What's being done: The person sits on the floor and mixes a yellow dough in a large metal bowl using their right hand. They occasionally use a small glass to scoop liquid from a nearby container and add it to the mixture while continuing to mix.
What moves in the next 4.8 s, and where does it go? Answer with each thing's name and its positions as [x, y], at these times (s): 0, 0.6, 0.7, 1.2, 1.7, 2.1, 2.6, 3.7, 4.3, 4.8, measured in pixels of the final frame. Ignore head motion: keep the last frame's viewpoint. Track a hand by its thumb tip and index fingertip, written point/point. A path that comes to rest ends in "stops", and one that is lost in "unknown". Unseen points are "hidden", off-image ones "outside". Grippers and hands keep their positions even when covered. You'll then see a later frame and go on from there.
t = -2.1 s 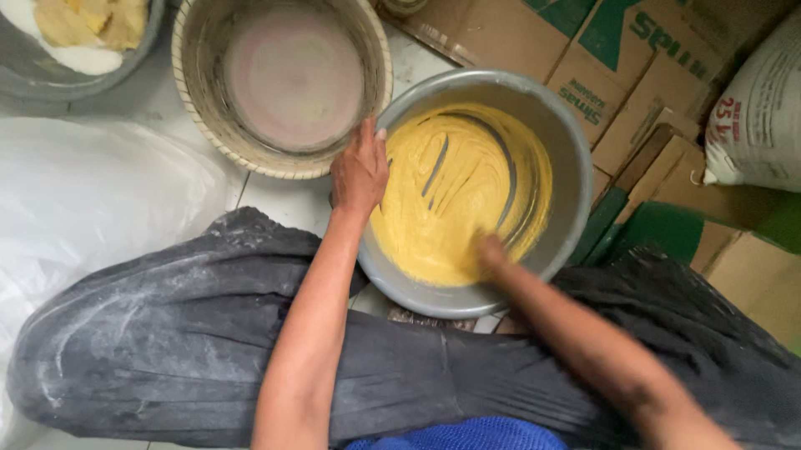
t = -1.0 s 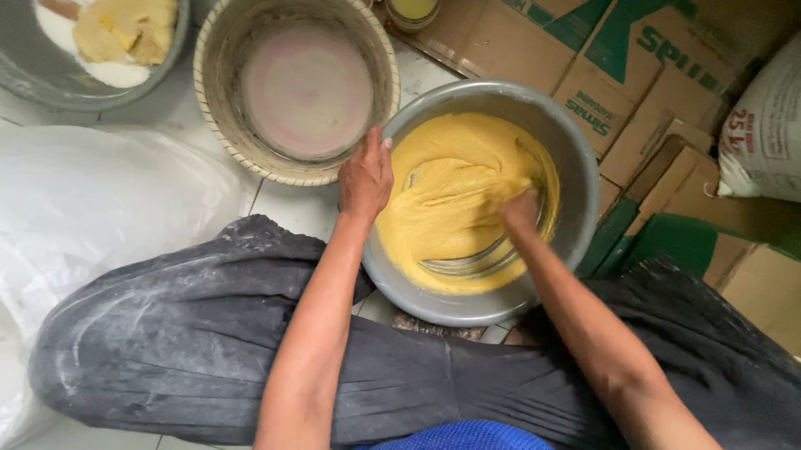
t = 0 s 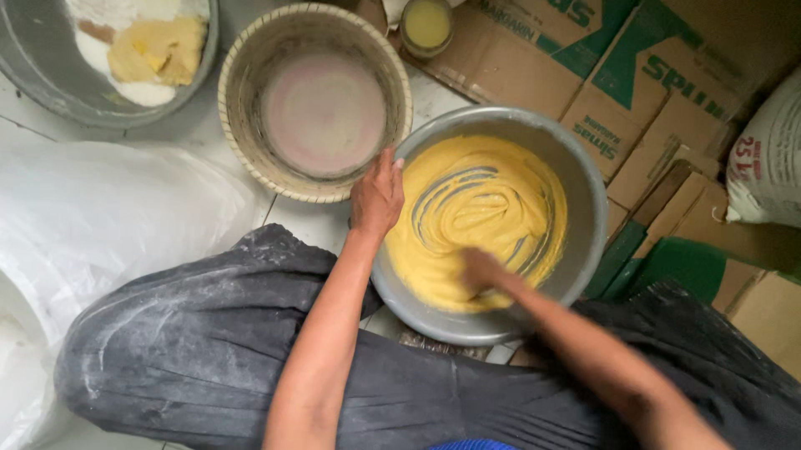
left hand: [399, 163]/[393, 147] [399, 163]/[391, 148] [400, 165]/[394, 152] [405, 161]/[398, 146] [411, 161]/[411, 127] stops
right hand: [459, 269]/[462, 249] [472, 256]/[470, 237] [492, 183]/[496, 164] [504, 227]/[506, 209] [441, 212]/[435, 196] [430, 237]/[427, 234] [476, 261]/[484, 267] [489, 194]/[515, 181] [466, 188]/[478, 167] [483, 184]/[494, 177]

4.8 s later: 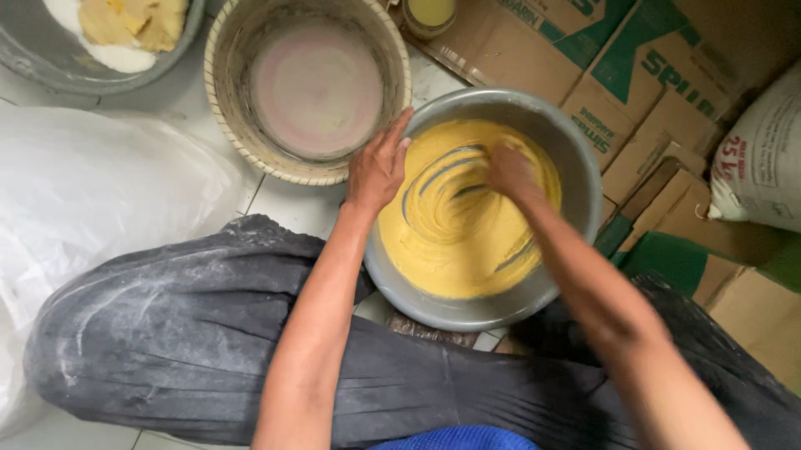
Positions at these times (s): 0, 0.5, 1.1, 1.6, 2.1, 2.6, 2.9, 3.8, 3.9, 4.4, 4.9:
right hand: [475, 172]/[486, 166] [481, 185]/[485, 178] [498, 212]/[506, 185] [459, 182]/[454, 167] [423, 209]/[422, 204] [438, 247]/[447, 251] [451, 159]/[468, 148] [416, 231]/[437, 213] [409, 257]/[423, 233] [415, 233]/[420, 218] [436, 185]/[441, 181]

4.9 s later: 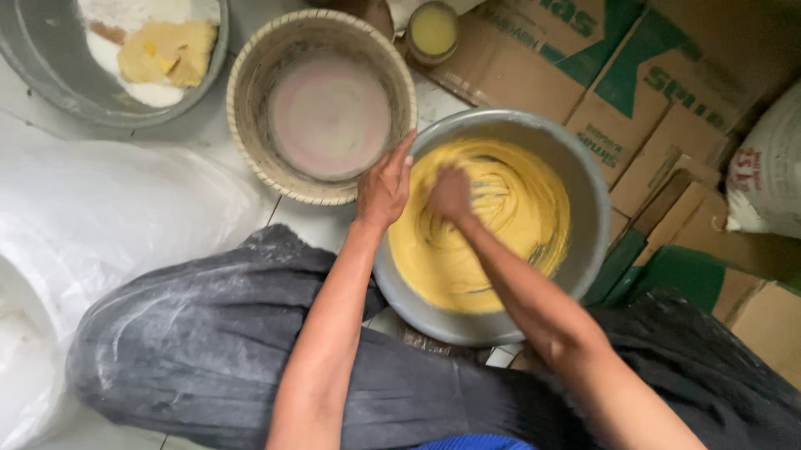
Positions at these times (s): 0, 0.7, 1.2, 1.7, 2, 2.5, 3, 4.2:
right hand: [444, 201]/[448, 197] [426, 265]/[422, 250] [445, 273]/[440, 246] [444, 279]/[439, 264] [460, 192]/[459, 184] [417, 243]/[424, 232] [487, 220]/[510, 216] [436, 229]/[445, 213]

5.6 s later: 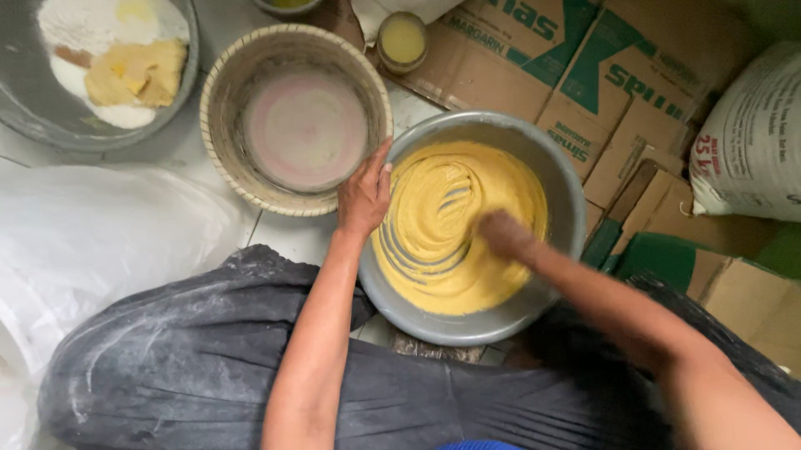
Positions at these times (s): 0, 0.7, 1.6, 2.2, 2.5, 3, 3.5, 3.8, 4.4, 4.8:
right hand: [486, 239]/[480, 229] [440, 233]/[432, 212] [436, 254]/[432, 260] [453, 240]/[470, 229] [458, 247]/[474, 241] [439, 264]/[450, 254] [435, 271]/[440, 255] [444, 176]/[458, 174] [456, 265]/[463, 226] [479, 189]/[473, 177]

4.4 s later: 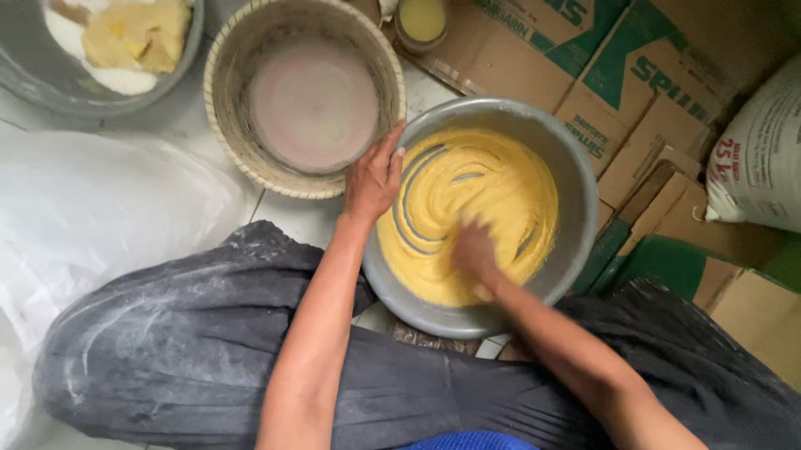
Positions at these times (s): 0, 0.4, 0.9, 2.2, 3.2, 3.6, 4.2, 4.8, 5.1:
right hand: [455, 251]/[464, 213] [484, 176]/[479, 164] [415, 189]/[412, 188] [472, 183]/[487, 178] [494, 205]/[500, 180] [409, 218]/[405, 209] [390, 217]/[407, 202] [451, 245]/[457, 236] [426, 210]/[433, 200]

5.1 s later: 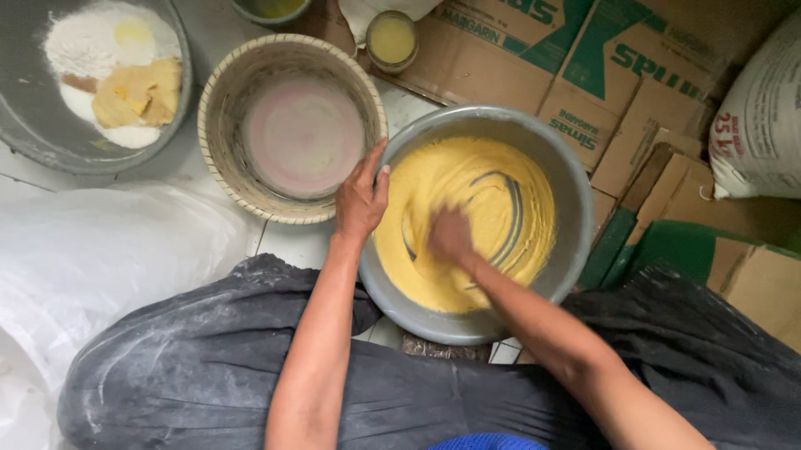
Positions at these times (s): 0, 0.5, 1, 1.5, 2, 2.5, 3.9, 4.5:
small drinking glass: [392, 41] [392, 41] [416, 40] [429, 27] [410, 209] [395, 256] [403, 257] [407, 262]
yellow dough: [464, 224] [467, 224] [473, 232] [464, 230] [458, 219] [449, 217] [463, 219] [463, 221]
left hand: [384, 169]/[381, 139] [394, 164]/[391, 133] [439, 74]/[398, 5] [440, 60]/outside [406, 239]/[428, 178] [382, 273]/[398, 239] [404, 286]/[407, 227] [409, 293]/[405, 230]
right hand: [430, 224]/[438, 214] [419, 211]/[424, 198] [497, 252]/[488, 237] [487, 252]/[480, 233] [474, 243]/[469, 220] [474, 238]/[470, 217] [432, 230]/[416, 195] [461, 205]/[447, 175]

